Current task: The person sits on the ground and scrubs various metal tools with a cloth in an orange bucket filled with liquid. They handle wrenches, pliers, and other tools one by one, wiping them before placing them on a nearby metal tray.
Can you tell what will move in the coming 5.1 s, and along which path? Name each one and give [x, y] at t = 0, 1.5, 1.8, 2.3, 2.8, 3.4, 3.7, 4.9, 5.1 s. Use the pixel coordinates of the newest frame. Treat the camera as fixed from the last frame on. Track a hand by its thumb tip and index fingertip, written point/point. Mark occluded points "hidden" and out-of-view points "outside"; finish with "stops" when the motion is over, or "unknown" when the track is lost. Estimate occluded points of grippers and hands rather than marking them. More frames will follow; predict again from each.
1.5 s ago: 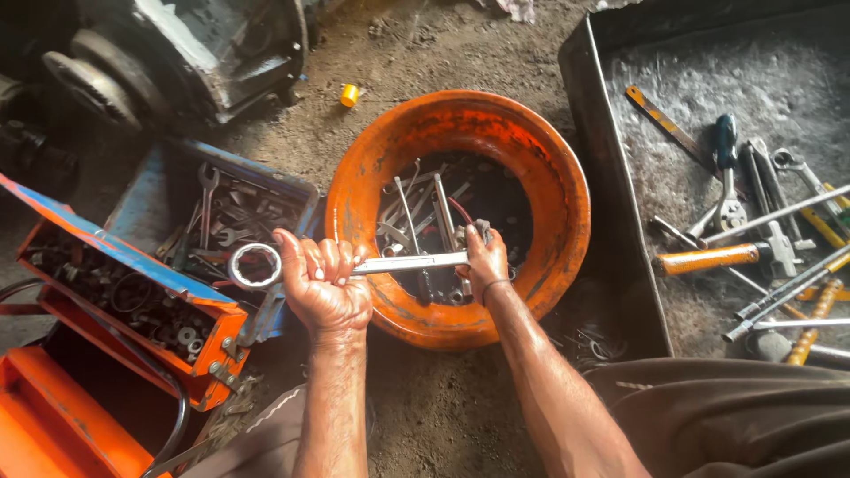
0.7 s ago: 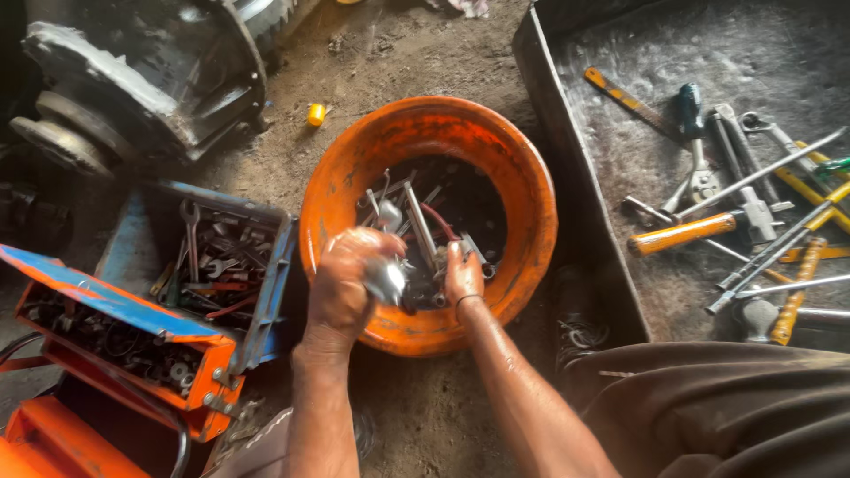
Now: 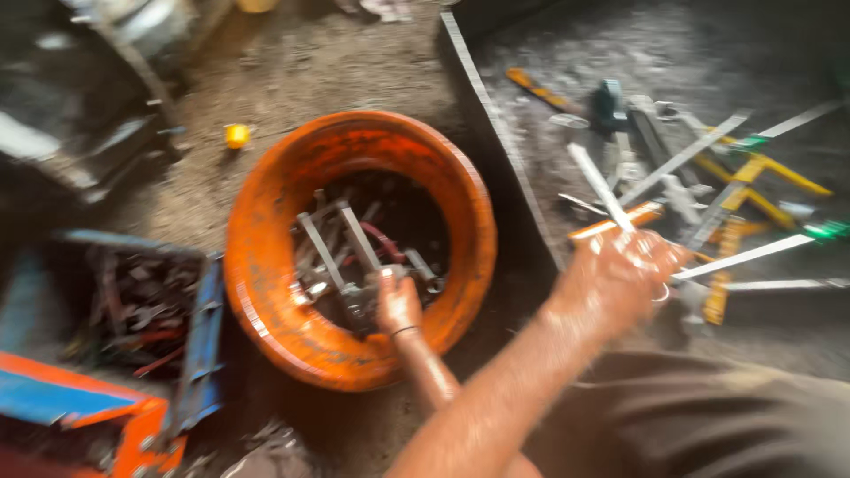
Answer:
large double-ended ring wrench: [618, 216] [800, 209] stops
dark scrubbing cloth: [385, 279] [377, 269] [403, 224] [404, 206] [346, 249] [332, 265] [338, 284] [452, 216] [456, 217]
steel socket extension bar: [361, 242] [370, 261] [396, 257] [385, 275] [353, 270] [329, 259] [330, 274] [363, 315] [358, 307]
left hand: [659, 266]/[672, 248] [395, 293]/[391, 295] [410, 302]/[402, 313] [358, 301]/[381, 324] [350, 317]/[370, 347] [335, 299]/[364, 320] [308, 291]/[332, 296] [353, 291]/[354, 298] [347, 288]/[351, 291]
right hand: [387, 279]/[393, 276] [367, 269]/[370, 270] [389, 225]/[411, 200] [425, 185]/[394, 198] [349, 230]/[348, 226] [344, 241]/[328, 247] [330, 266]/[329, 278] [427, 243]/[431, 215] [441, 237]/[443, 219]

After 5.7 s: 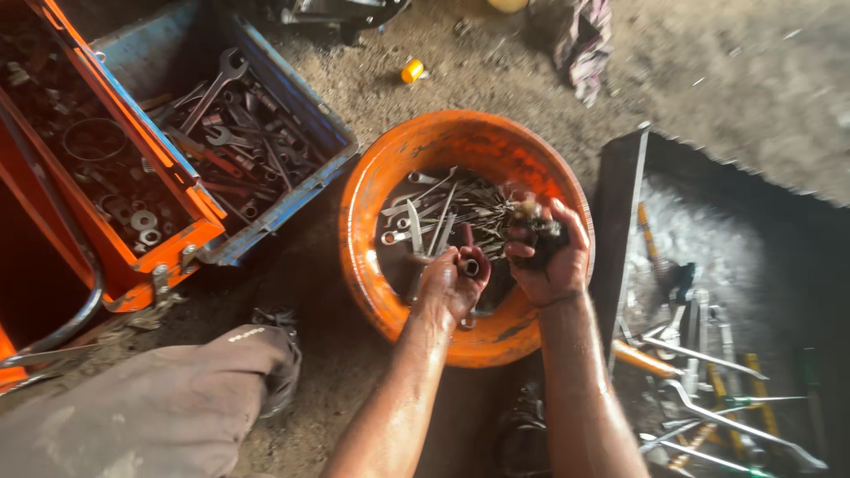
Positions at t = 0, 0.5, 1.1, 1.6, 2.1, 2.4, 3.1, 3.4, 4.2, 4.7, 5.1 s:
dark scrubbing cloth: [537, 231] [538, 211] [552, 274] [524, 235] [548, 234] [551, 230] [591, 231] [553, 249] [525, 251] [543, 249] [531, 256]
steel socket extension bar: [469, 267] [506, 255] [455, 225] [529, 228] [561, 231] [555, 231] [602, 235] [541, 246] [526, 245] [548, 249] [517, 248]
left hand: [456, 244]/[463, 248] [489, 236]/[509, 237] [499, 244]/[501, 248] [481, 245]/[498, 248] [475, 249]/[484, 254] [467, 241]/[475, 249] [483, 242]/[482, 243] [470, 221]/[486, 223] [513, 228]/[503, 214] [498, 242]/[485, 235] [456, 194]/[492, 215]
right hand: [561, 202]/[547, 213] [554, 162]/[550, 183] [573, 238]/[557, 246] [547, 221]/[541, 212] [584, 202]/[565, 222] [581, 202]/[559, 222] [649, 209]/[621, 219] [587, 234]/[569, 238] [542, 246]/[538, 245] [575, 239]/[559, 241] [540, 252]/[540, 247]

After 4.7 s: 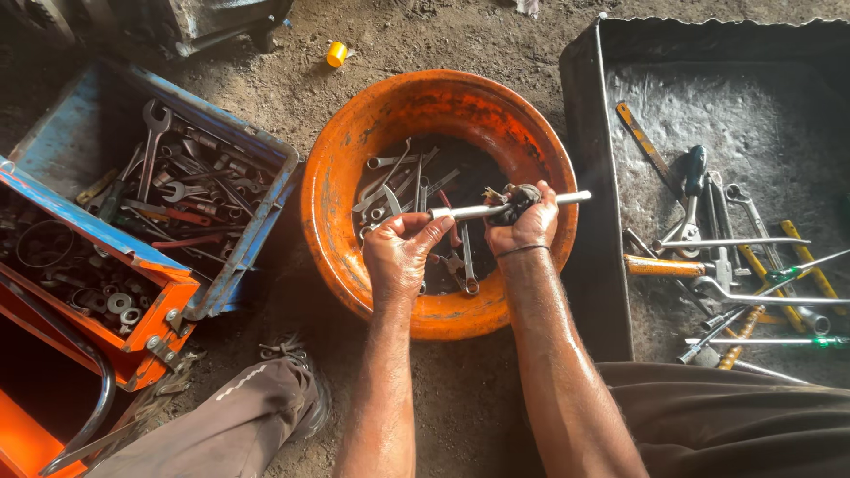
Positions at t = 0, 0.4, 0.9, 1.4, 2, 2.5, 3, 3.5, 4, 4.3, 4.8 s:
dark scrubbing cloth: [513, 203] [508, 211] [447, 239] [507, 218] [501, 202] [421, 190] [472, 208] [479, 230] [443, 235] [482, 232] [518, 233]
steel socket extension bar: [510, 206] [492, 209] [434, 230] [415, 245] [425, 218] [437, 225] [434, 228] [412, 237] [411, 222] [410, 225] [403, 251]
left hand: [446, 223]/[434, 220] [372, 201]/[422, 204] [413, 211]/[426, 211] [399, 220]/[418, 236] [431, 207]/[432, 200] [454, 234]/[440, 226] [443, 243]/[428, 229] [381, 209]/[410, 243] [431, 213]/[420, 205] [447, 229]/[445, 235] [364, 200]/[381, 216]
right hand: [542, 180]/[525, 189] [517, 203]/[513, 200] [452, 211]/[440, 214] [489, 242]/[492, 213] [533, 164]/[510, 183] [405, 141]/[405, 154] [482, 170]/[473, 174] [472, 238]/[479, 230] [429, 237]/[427, 236] [504, 217]/[486, 215] [541, 212]/[525, 208]

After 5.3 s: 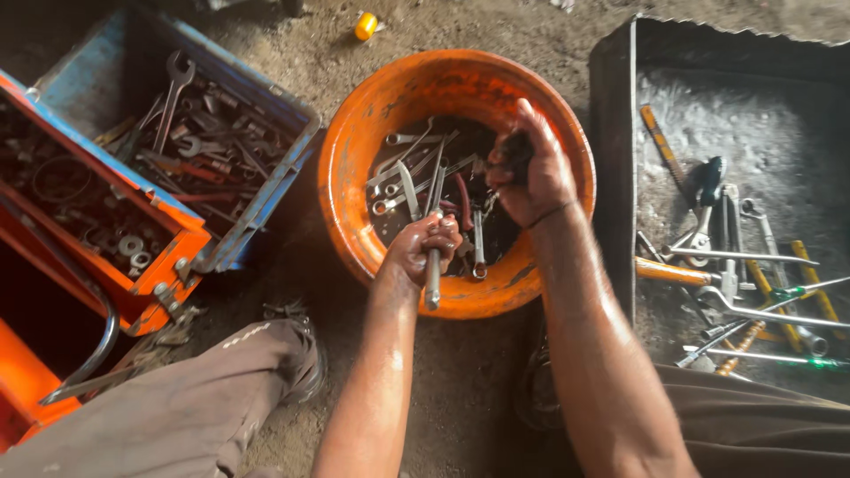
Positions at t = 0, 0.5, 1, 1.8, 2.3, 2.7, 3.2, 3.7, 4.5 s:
dark scrubbing cloth: [515, 157] [492, 114] [476, 173] [509, 187] [524, 194] [514, 168] [498, 180] [483, 176] [508, 173]
steel socket extension bar: [434, 246] [431, 275] [435, 190] [508, 159] [757, 248] stops
black-handled screwdriver: [433, 183] [433, 183] [433, 183] [433, 183] [433, 183] [435, 174] [447, 178] [485, 188] [499, 157]
left hand: [435, 212]/[443, 220] [445, 209]/[456, 215] [442, 201]/[454, 209] [576, 233]/[560, 245] [574, 237]/[565, 229] [437, 230]/[411, 212] [439, 208]/[445, 227] [471, 225]/[463, 230] [467, 200]/[447, 203]
right hand: [523, 112]/[518, 131] [502, 59]/[503, 76] [509, 137]/[464, 147] [509, 166]/[498, 171] [538, 189]/[523, 189] [502, 170]/[525, 154] [491, 183]/[499, 172] [472, 176]/[485, 166] [538, 159]/[506, 157]

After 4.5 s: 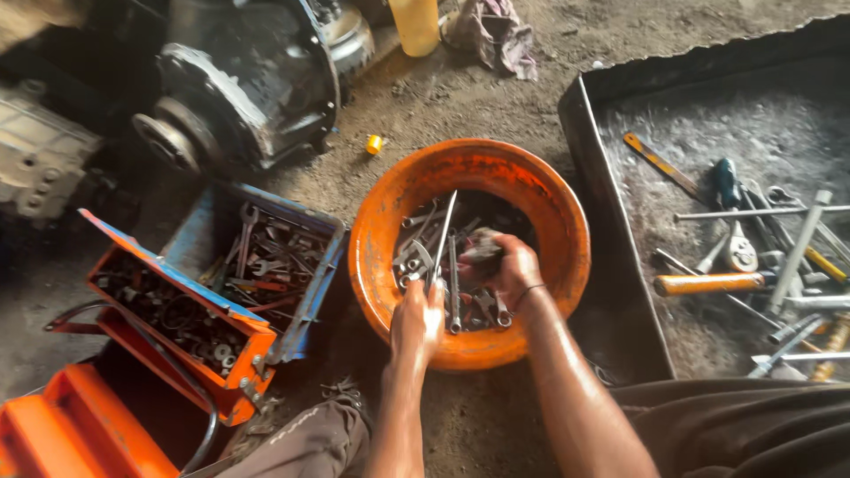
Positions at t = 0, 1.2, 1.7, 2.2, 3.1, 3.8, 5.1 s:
dark scrubbing cloth: [481, 256] [421, 309] [437, 299] [480, 307] [510, 240] [474, 272] [477, 277]
black-handled screwdriver: [440, 252] [417, 270] [415, 265] [444, 242] [769, 142] stops
slim double-ended ring wrench: [454, 281] [454, 281] [454, 281] [455, 280] [456, 279] [452, 290] [391, 248]
left hand: [438, 289]/[428, 296] [401, 258]/[412, 252] [392, 256]/[400, 252] [435, 245]/[431, 233] [465, 317]/[447, 315] [453, 310]/[459, 315] [350, 225]/[374, 232]
right hand: [499, 239]/[475, 244] [414, 323]/[406, 303] [447, 285]/[438, 285] [481, 297]/[483, 308] [500, 250]/[514, 224] [473, 269]/[466, 273] [465, 279]/[461, 259]

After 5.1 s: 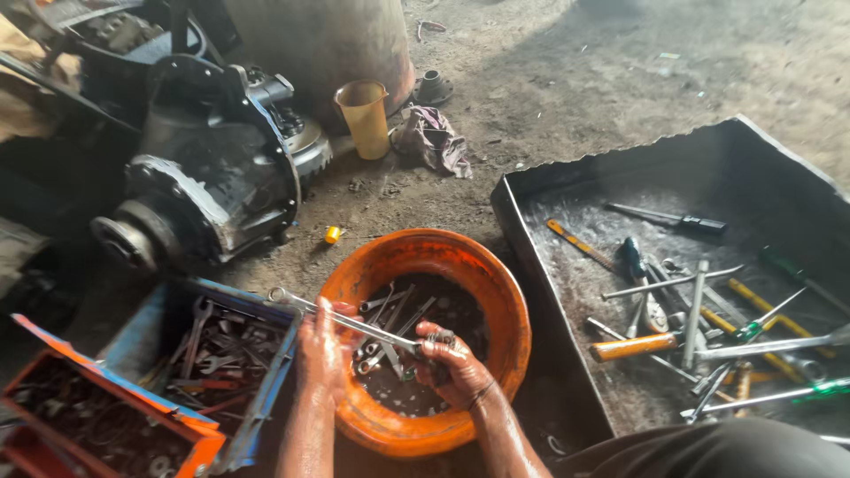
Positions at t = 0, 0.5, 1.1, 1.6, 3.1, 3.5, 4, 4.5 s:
dark scrubbing cloth: [440, 348] [430, 383] [382, 289] [421, 305] [410, 333] [452, 322] [459, 301] [421, 348]
slim double-ended ring wrench: [359, 325] [358, 337] [364, 336] [410, 346] [409, 384] [433, 363] [435, 339] [389, 322]
left hand: [322, 304]/[344, 310] [333, 319]/[350, 322] [374, 328]/[399, 326] [411, 338]/[430, 341] [410, 361]/[414, 351] [433, 355]/[437, 348] [420, 353]/[433, 368] [387, 333]/[384, 345]
right hand: [429, 349]/[424, 332] [433, 353]/[425, 357] [368, 297]/[367, 282] [404, 306]/[418, 296] [402, 332]/[409, 320] [463, 292]/[444, 308] [449, 287]/[447, 298] [411, 347]/[413, 350]

